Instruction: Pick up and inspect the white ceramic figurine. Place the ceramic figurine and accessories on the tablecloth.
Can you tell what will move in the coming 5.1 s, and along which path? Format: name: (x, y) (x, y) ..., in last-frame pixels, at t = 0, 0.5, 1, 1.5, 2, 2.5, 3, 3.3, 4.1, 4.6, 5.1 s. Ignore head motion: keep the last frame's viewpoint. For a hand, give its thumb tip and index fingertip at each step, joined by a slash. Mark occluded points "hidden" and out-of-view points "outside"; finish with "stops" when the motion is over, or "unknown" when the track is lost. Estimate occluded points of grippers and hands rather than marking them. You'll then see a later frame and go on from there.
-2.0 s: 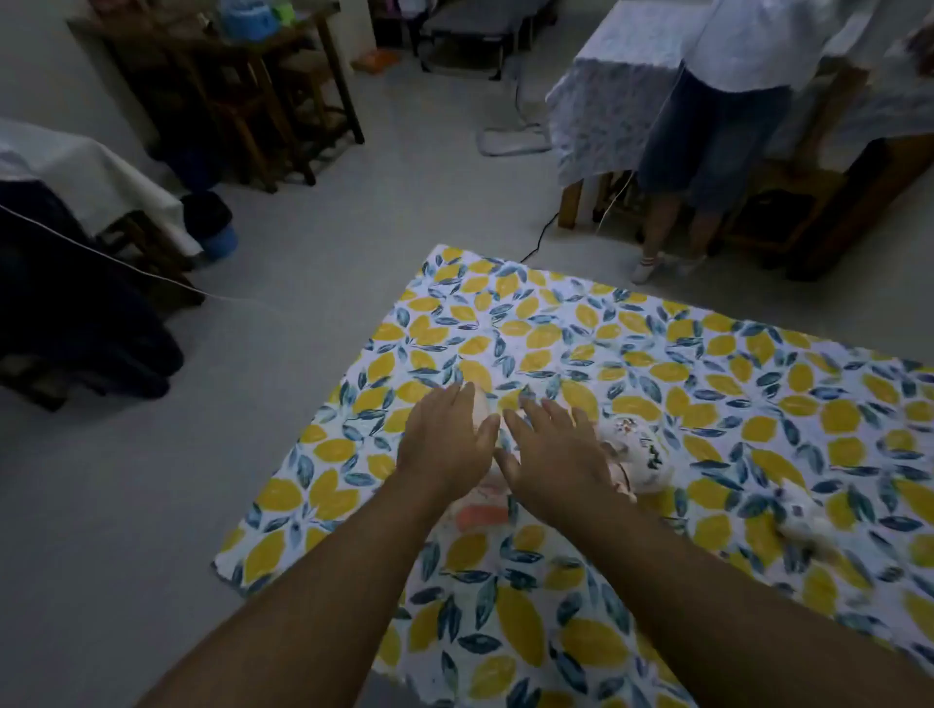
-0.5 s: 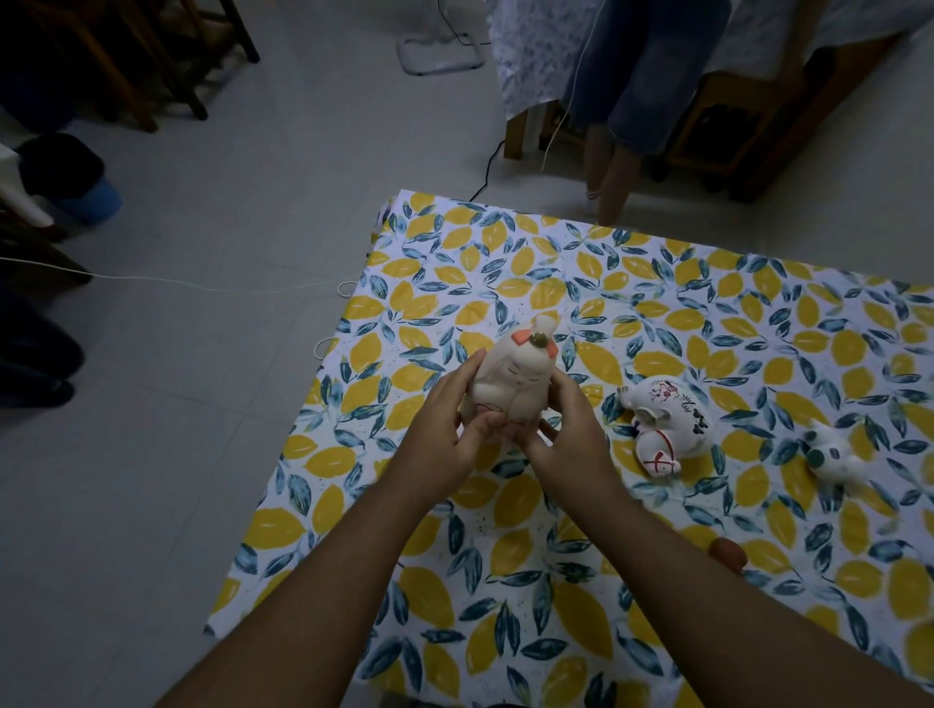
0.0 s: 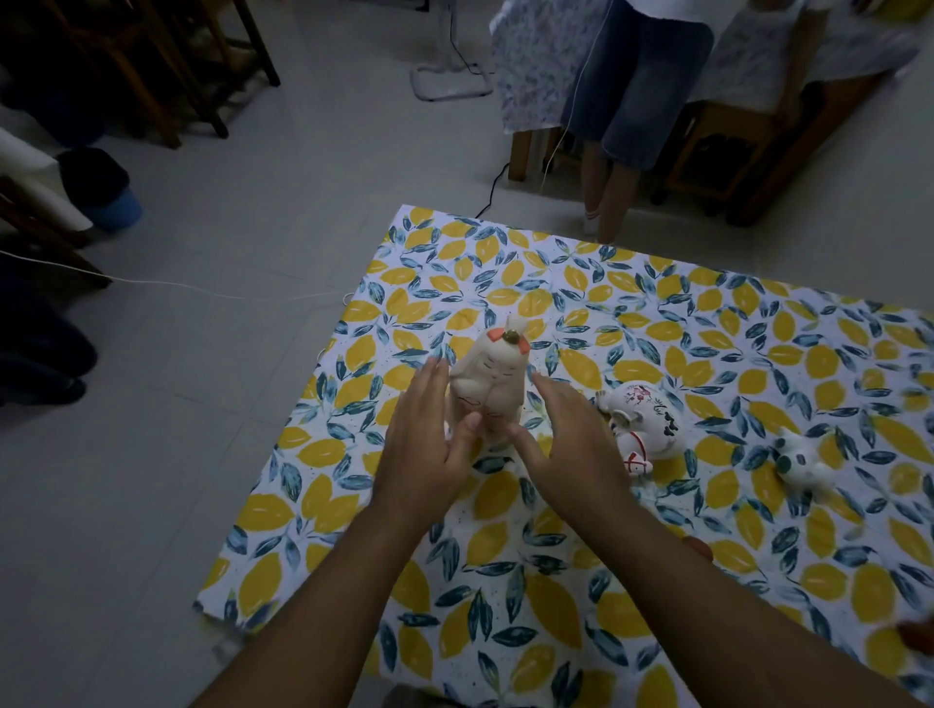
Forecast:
round white ceramic lucky cat: (642, 423) (642, 423) (648, 419) (705, 408) (607, 430) (604, 418) (613, 409) (606, 430) stops
small white ceramic animal: (801, 466) (801, 466) (793, 460) (777, 457) (667, 454) (674, 456) (692, 459) stops
small brown gourd ornament: (698, 549) (698, 549) (698, 549) (698, 549) (698, 549) (698, 549) (698, 549) (732, 551) (831, 557) (799, 485) (789, 488)
small brown gourd ornament: (918, 636) (918, 636) (918, 636) (918, 636) (918, 636) (918, 636) (918, 636) (918, 636) (930, 606) (859, 501) (847, 508)
left hand: (472, 412)/(439, 360) (630, 489)/(589, 428) (662, 424)/(607, 387) (716, 437)/(698, 365) (611, 465)/(621, 400) (615, 451)/(617, 391) (656, 464)/(637, 398) (742, 543)/(725, 484) (849, 576)/(830, 532) (808, 496)/(799, 457) (795, 501)/(797, 471)
right hand: (511, 422)/(538, 372) (665, 485)/(669, 433) (819, 457)/(812, 428) (771, 470)/(772, 429) (657, 462)/(671, 419) (673, 467)/(684, 427) (685, 469)/(705, 430) (770, 522)/(774, 494) (900, 603)/(905, 582) (852, 513)/(847, 480) (857, 522)/(837, 492)

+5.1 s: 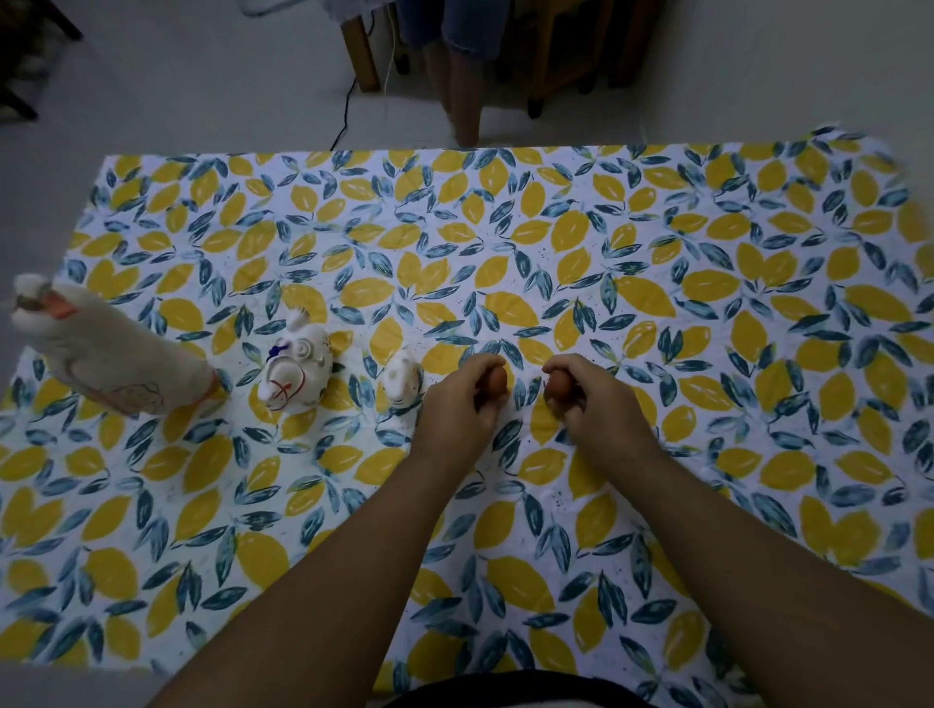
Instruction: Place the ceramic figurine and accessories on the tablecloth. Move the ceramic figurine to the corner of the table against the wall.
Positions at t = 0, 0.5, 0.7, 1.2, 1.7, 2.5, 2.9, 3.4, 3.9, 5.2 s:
tall white ceramic figurine: (114, 355) (114, 355) (114, 355) (114, 355) (119, 345) (156, 172) (655, 181) (921, 181) outside (928, 181)
left hand: (500, 395)/(500, 362) (502, 395)/(491, 345) (494, 395)/(481, 349) (209, 439)/(178, 379) (66, 388)/(19, 338) (34, 207)/(15, 118) (602, 119)/(644, 109) (932, 125)/outside outside (514, 288)/(496, 238)
right hand: (568, 400)/(549, 373) (545, 402)/(557, 353) (527, 403)/(539, 358) (267, 430)/(296, 360) (96, 400)/(142, 322) (85, 251)/(127, 123) (608, 229)/(705, 142) (933, 174)/outside outside (540, 313)/(584, 259)

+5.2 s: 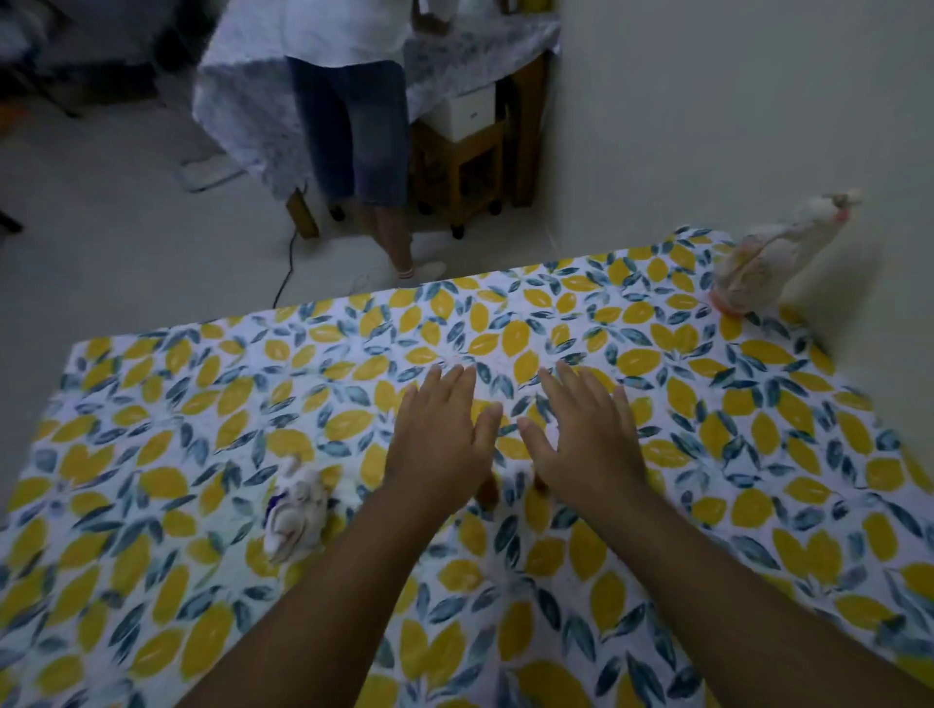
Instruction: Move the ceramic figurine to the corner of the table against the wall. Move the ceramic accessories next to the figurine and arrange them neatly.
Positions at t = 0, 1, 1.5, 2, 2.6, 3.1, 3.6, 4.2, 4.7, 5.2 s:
round white ceramic lucky cat: (295, 511) (307, 491) (572, 352) (763, 351) (780, 349) stops
small white ceramic animal: hidden (388, 484) (619, 389) (790, 405) (783, 417) (779, 411) (791, 411) stops
small brown gourd ornament: (487, 493) (487, 493) (487, 493) hidden hidden hidden hidden hidden (776, 467) (847, 476)
small brown gourd ornament: (540, 482) (540, 482) (540, 482) hidden hidden hidden hidden (561, 480) (837, 505) (885, 523)
left hand: (487, 403)/(462, 364) (318, 514)/(307, 445) (574, 380)/(565, 325) (763, 367)/(768, 323) (773, 368)/(782, 329) (771, 365)/(757, 317) (567, 445)/(541, 387) (496, 498)/(509, 471) (777, 488)/(783, 440) (840, 498)/(850, 466)
right hand: (511, 418)/(535, 366) (378, 492)/(376, 452) (600, 396)/(612, 353) (776, 404)/(794, 381) (772, 413)/(791, 392) (761, 413)/(787, 382) (596, 471)/(596, 410) (566, 492)/(551, 461) (814, 507)/(832, 480) (863, 524)/(887, 503)

